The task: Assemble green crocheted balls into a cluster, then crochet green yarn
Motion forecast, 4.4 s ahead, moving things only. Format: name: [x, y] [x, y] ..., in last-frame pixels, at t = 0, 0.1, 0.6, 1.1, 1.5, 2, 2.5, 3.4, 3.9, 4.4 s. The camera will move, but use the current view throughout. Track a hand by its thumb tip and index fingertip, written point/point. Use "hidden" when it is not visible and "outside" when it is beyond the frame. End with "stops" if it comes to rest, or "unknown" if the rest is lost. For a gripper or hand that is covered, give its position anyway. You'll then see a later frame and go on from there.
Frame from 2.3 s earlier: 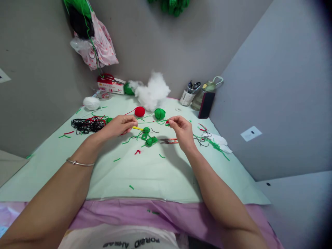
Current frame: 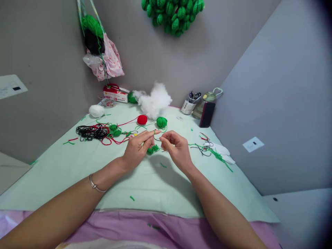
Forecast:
left hand: [153, 138]/[161, 133] [154, 139]/[162, 135] [151, 139]/[160, 134] [154, 140]/[162, 133] [155, 141]/[163, 133] [154, 140]/[163, 133] [155, 142]/[161, 133] [153, 144]/[161, 137] [152, 145]/[160, 138] [154, 139]/[154, 139]

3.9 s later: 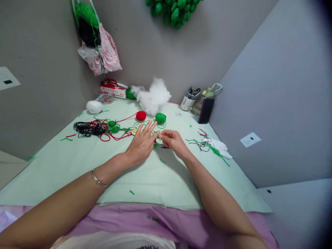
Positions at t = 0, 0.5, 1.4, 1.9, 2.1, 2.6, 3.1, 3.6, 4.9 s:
green crocheted ball cluster: [155, 145] [155, 145] [155, 145] [155, 145] [155, 145] [155, 145] [155, 145] [155, 145] [150, 139]
small red and green crocheted piece with yarn tail: hidden [154, 142] [154, 140] [152, 139] [156, 135] [158, 142] [158, 141] [153, 153] [159, 153]
thin metal yarn needle: hidden hidden [158, 134] [161, 132] [162, 131] [166, 128] [163, 128] hidden hidden
left hand: [151, 141]/[159, 134] [153, 135]/[153, 135] [151, 134]/[148, 136] [150, 134]/[146, 134] [149, 129]/[146, 132] [160, 143]/[159, 137] [156, 131]/[158, 132] [155, 135]/[153, 136] [149, 120]/[151, 131]
right hand: [158, 136]/[160, 140] [157, 136]/[156, 139] [160, 136]/[157, 137] [159, 136]/[157, 135] [160, 134]/[158, 135] [166, 128]/[167, 130] [166, 129]/[167, 131] [167, 128]/[169, 131] [155, 142]/[152, 143]

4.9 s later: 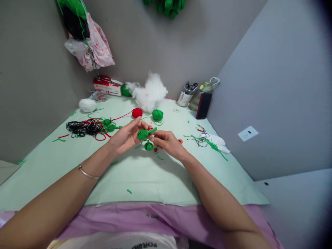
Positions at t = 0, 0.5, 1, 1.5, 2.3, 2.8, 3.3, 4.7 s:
small red and green crocheted piece with yarn tail: [156, 150] [155, 150] [154, 144] [152, 144] [154, 148] [152, 149] [152, 148] [149, 147]
left hand: [143, 117]/[146, 129] [141, 116]/[145, 127] [153, 131]/[147, 135] [151, 130]/[149, 136] [152, 132]/[150, 137] [152, 132]/[147, 138] [152, 131]/[151, 137] [153, 134]/[150, 135]
right hand: [151, 139]/[148, 141] [148, 140]/[147, 141] [154, 133]/[154, 134] [158, 130]/[153, 130] [159, 128]/[161, 129] [157, 129]/[160, 131] stops

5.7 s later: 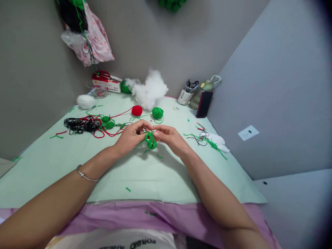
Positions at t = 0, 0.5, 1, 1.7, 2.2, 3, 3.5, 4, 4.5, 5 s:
green crocheted ball cluster: [149, 140] [146, 138] [144, 137] [145, 146] [148, 147] [146, 143] [153, 143] [149, 140] [145, 137] [144, 138]
small red and green crocheted piece with yarn tail: hidden hidden hidden hidden hidden hidden [152, 134] [150, 128] stops
thin metal yarn needle: [155, 130] [154, 131] [159, 126] [162, 125] [164, 123] [166, 121] [166, 121] [162, 124] [159, 125] [157, 127]
left hand: [153, 134]/[152, 131] [153, 133]/[153, 133] [153, 133]/[151, 137] [156, 137]/[152, 141] [157, 141]/[154, 144] [156, 141]/[155, 137] [152, 124]/[155, 134] [153, 128]/[150, 127] [152, 126]/[146, 126] [152, 125]/[147, 125]
right hand: [153, 133]/[150, 130] [154, 130]/[155, 131] [160, 126]/[162, 128] [164, 122]/[166, 124] [162, 123]/[163, 125] [167, 120]/[168, 123] [167, 121]/[169, 122] [163, 123]/[165, 124] [160, 124]/[164, 125] [159, 126]/[163, 127]

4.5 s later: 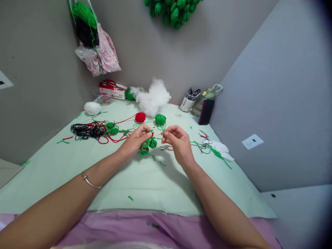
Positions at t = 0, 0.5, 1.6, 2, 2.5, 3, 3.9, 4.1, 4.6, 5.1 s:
small red and green crocheted piece with yarn tail: [152, 133] [153, 133] [152, 131] [152, 131] [153, 132] [156, 135] [155, 140] [154, 141] [155, 139] [152, 130]
thin metal yarn needle: [163, 133] [161, 134] [159, 134] [158, 136] [159, 136] [158, 138] hidden hidden [165, 130] [157, 135]
left hand: [156, 133]/[150, 133] [155, 133]/[151, 133] [154, 131]/[150, 131] [154, 132]/[151, 132] [155, 133]/[152, 132] [156, 136]/[154, 137] [158, 142]/[153, 143] [158, 142]/[154, 143] [158, 142]/[154, 142] [154, 134]/[152, 131]
right hand: [163, 132]/[167, 133] [162, 134]/[166, 134] [160, 136]/[161, 137] [160, 137]/[159, 138] [161, 138]/[159, 139] [160, 138]/[159, 139] [158, 140]/[154, 144] [157, 140]/[153, 143] [164, 131]/[166, 134] [161, 137]/[159, 138]

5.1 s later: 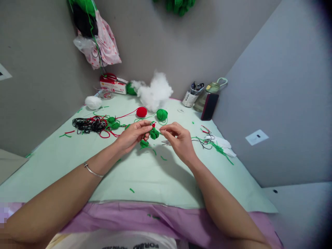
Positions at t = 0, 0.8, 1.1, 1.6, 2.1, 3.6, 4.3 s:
green crocheted ball cluster: [150, 138] [151, 139] [151, 138] [150, 138] [151, 136] [150, 149] [148, 136]
thin metal yarn needle: [159, 129] [159, 132] hidden hidden hidden [169, 129] [162, 129]
left hand: [156, 128]/[153, 125] [158, 131]/[153, 131] [158, 130]/[154, 129] [157, 130]/[155, 129] [155, 127]/[150, 125] [163, 141]/[160, 143] [157, 130]/[155, 129]
right hand: [162, 131]/[160, 132] [160, 133]/[160, 137] [159, 132]/[159, 134] [158, 134]/[157, 131] [154, 135]/[156, 134] [166, 124]/[169, 129] [165, 129]/[162, 131]

